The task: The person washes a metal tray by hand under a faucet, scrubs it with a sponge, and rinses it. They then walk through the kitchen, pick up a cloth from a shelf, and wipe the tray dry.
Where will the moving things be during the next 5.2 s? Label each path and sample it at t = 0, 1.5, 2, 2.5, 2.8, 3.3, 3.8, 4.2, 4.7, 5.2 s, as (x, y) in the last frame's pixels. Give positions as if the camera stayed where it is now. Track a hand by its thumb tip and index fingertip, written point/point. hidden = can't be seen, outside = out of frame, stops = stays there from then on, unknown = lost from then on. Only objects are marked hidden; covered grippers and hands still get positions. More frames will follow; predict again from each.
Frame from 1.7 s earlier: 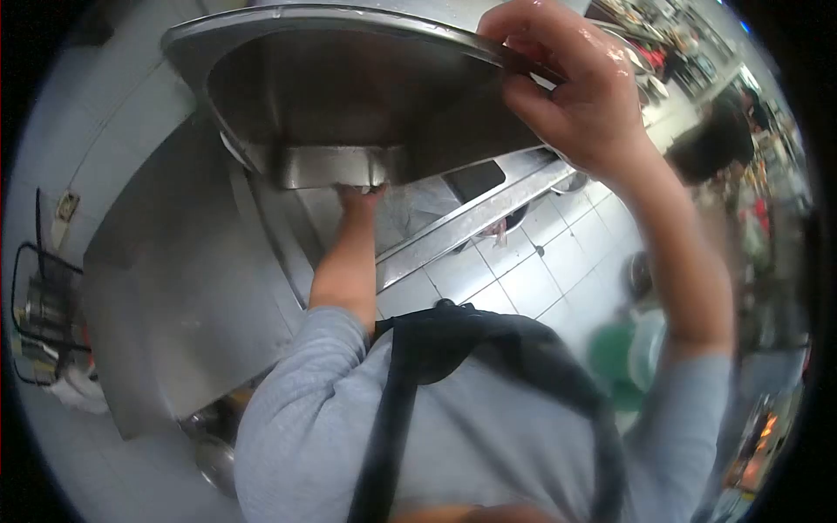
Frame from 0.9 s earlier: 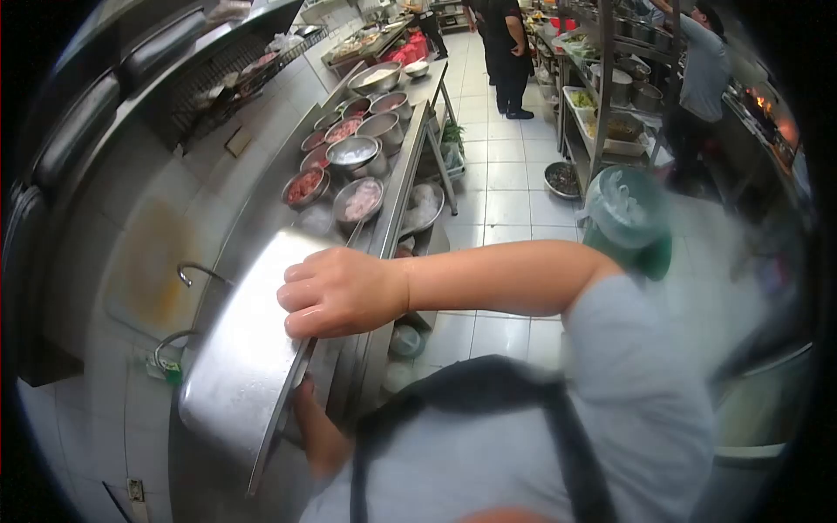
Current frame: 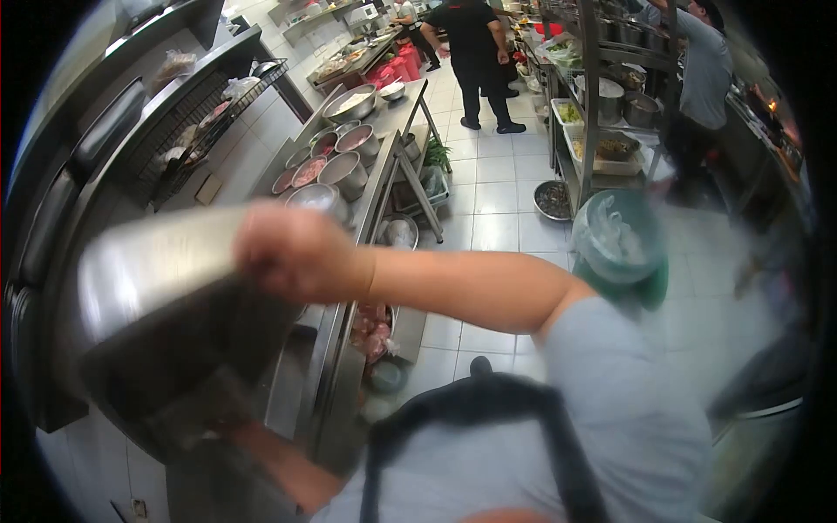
stainless steel rectangular tray: (190, 327) (459, 51) (458, 51) (437, 35) (443, 33) (419, 23) (406, 52) (409, 46) stops
left hand: (214, 415)/(214, 418) (424, 49)/(424, 47) (425, 38)/(422, 36) (415, 33)/(413, 34) (421, 28)/(420, 27) (414, 25)/(414, 24) (400, 52)/(399, 52) (405, 45)/(402, 46) stops
right hand: (261, 268)/(248, 258) (508, 73)/(514, 72) (511, 79)/(514, 76) (475, 41)/(479, 40) (475, 44)/(477, 43) (443, 34)/(444, 36) (473, 45)/(475, 46) (432, 26)/(429, 25) (404, 14)/(402, 10) (412, 11)/(411, 8)

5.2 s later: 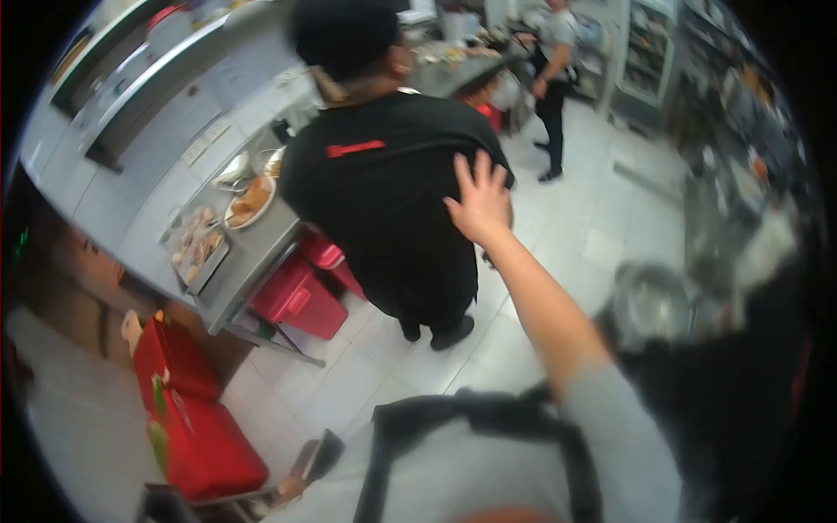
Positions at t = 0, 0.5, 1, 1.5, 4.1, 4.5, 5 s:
stainless steel rectangular tray: (318, 456) (339, 377) (382, 316) (365, 262) (395, 133) (399, 128) (405, 128)
left hand: (300, 474)/(288, 449) (314, 413)/(297, 388) (366, 345)/(348, 338) (356, 260)/(348, 266) (410, 129)/(415, 132) (413, 124)/(418, 128) (420, 125)/(419, 125)
right hand: (452, 202)/(462, 157) (462, 123)/(462, 86) (532, 94)/(542, 69) (523, 54)/(535, 43) outside outside outside

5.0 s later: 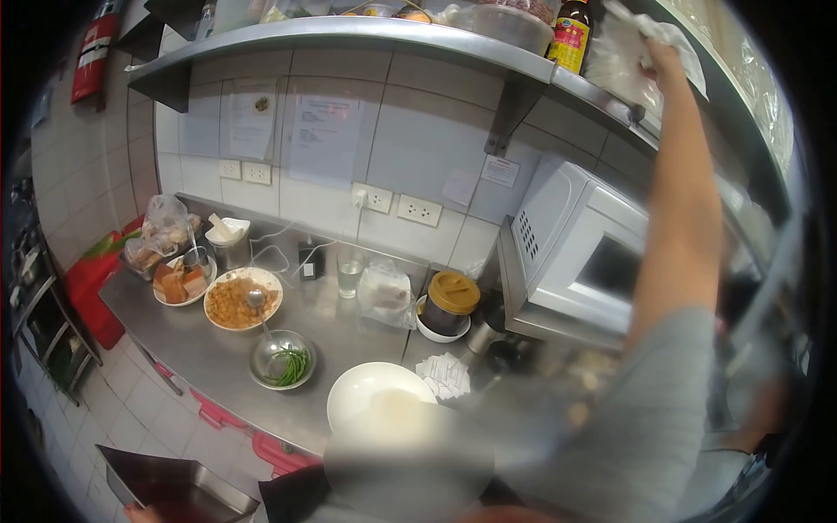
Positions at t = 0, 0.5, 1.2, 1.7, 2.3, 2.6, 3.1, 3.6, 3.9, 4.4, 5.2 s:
stainless steel rectangular tray: (177, 488) (178, 492) (169, 491) (130, 495) (60, 357) (61, 348) (22, 320) (33, 370) (38, 355) (45, 356) (42, 348)
white paper towel: (667, 42) (680, 38) (287, 375) (214, 458) (123, 394) (93, 363) (60, 318) (76, 327) (73, 302) hidden (64, 299)
left hand: (141, 507)/(136, 505) (142, 508)/(138, 506) (142, 514)/(133, 513) (114, 510)/(109, 508) (65, 406)/(63, 398) (75, 392)/(73, 386) unknown
right hand: (637, 31)/(643, 36) (658, 36)/(655, 38) (300, 397)/(275, 395) (209, 457)/(207, 451) (75, 360)/(72, 363) (72, 344)/(70, 346) (57, 296)/(55, 290) (66, 322)/(66, 326) (63, 296)/(65, 299) unknown

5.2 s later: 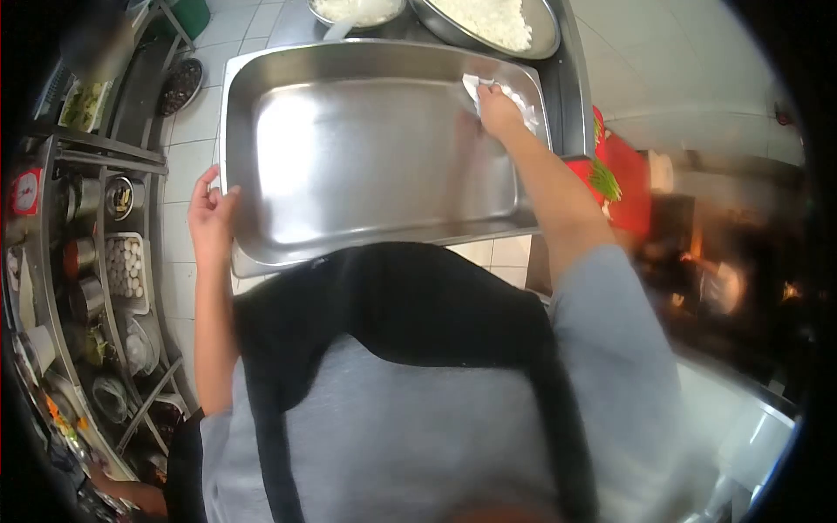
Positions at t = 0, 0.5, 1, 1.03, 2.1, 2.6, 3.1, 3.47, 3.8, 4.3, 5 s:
stainless steel rectangular tray: (379, 154) (374, 153) (380, 142) (378, 141) (378, 151) (380, 153) (377, 163) (380, 157) (373, 154) (378, 148) (382, 171)
white paper towel: (497, 99) (494, 219) (298, 183) (313, 174) (333, 140) (307, 240) (533, 222) (296, 264) (252, 191) (267, 258) (268, 94)
left hand: (237, 193)/(222, 172) (226, 191)/(212, 172) (238, 176)/(225, 157) (236, 179)/(222, 159) (249, 197)/(229, 167) (243, 190)/(230, 168) (240, 188)/(228, 165) (214, 181)/(239, 164) (207, 196)/(244, 173) (186, 195)/(247, 170) (241, 234)/(230, 201)
right hand: (487, 110)/(483, 99) (486, 233)/(483, 234) (295, 154)/(279, 145) (315, 142)/(297, 132) (308, 128)/(308, 102) (307, 258)/(284, 258) (514, 240)/(512, 237) (276, 269)/(279, 273) (227, 154)/(225, 155) (267, 265)/(260, 258) (286, 102)/(254, 83)

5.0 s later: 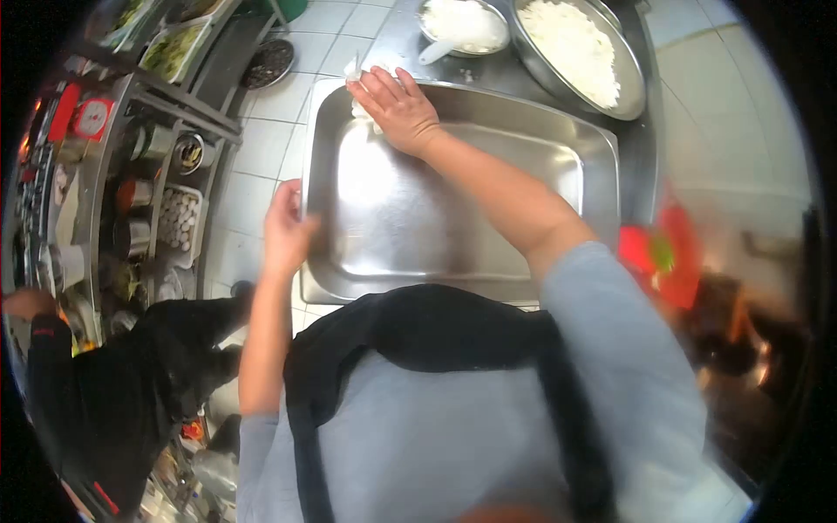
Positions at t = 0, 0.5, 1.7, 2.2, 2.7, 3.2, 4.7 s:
stainless steel rectangular tray: (460, 196) (452, 195) (442, 198) (449, 201) (449, 193) (458, 200) (455, 189)
white paper towel: (368, 98) (582, 137) (514, 149) (556, 271) (557, 269) (521, 290) (526, 154)
left hand: (315, 220)/(311, 187) (295, 206)/(288, 174) (293, 205)/(286, 164) (301, 203)/(292, 164) (301, 193)/(294, 156) (311, 201)/(300, 158) (306, 193)/(295, 150)
right hand: (382, 110)/(356, 85) (590, 141)/(592, 125) (536, 175)/(515, 145) (550, 291)/(560, 282) (557, 285)/(557, 287) (536, 313)/(524, 298) (555, 177)/(555, 161)

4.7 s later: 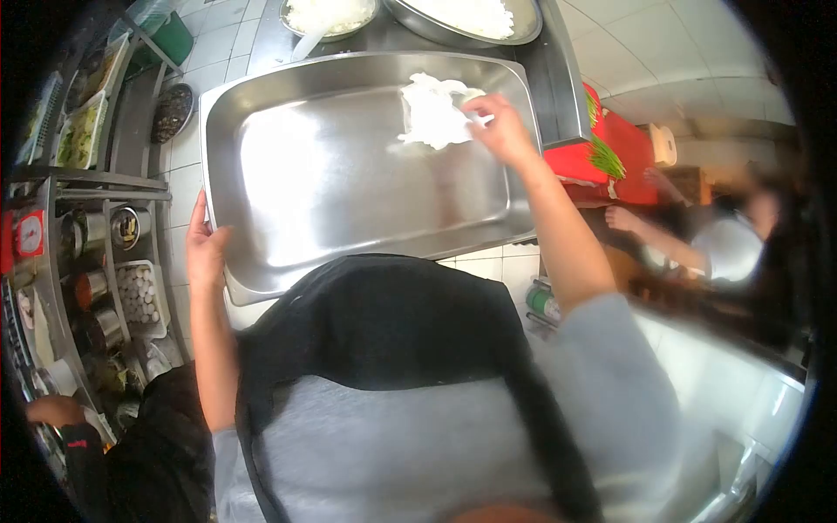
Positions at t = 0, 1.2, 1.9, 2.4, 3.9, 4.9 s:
stainless steel rectangular tray: (373, 170) (371, 159) (378, 163) (378, 169) (403, 153) (409, 154)
white paper towel: (435, 111) (471, 128) (486, 80) (485, 80) (382, 90) (278, 114)
left hand: (230, 229)/(206, 192) (244, 225)/(220, 187) (248, 235)/(217, 193) (248, 249)/(217, 203) (244, 123)/(254, 92) (245, 98)/(261, 93)
right hand: (473, 124)/(468, 108) (490, 125)/(491, 111) (470, 102)/(478, 89) (481, 96)/(486, 91) (384, 76)/(384, 70) (251, 108)/(246, 101)

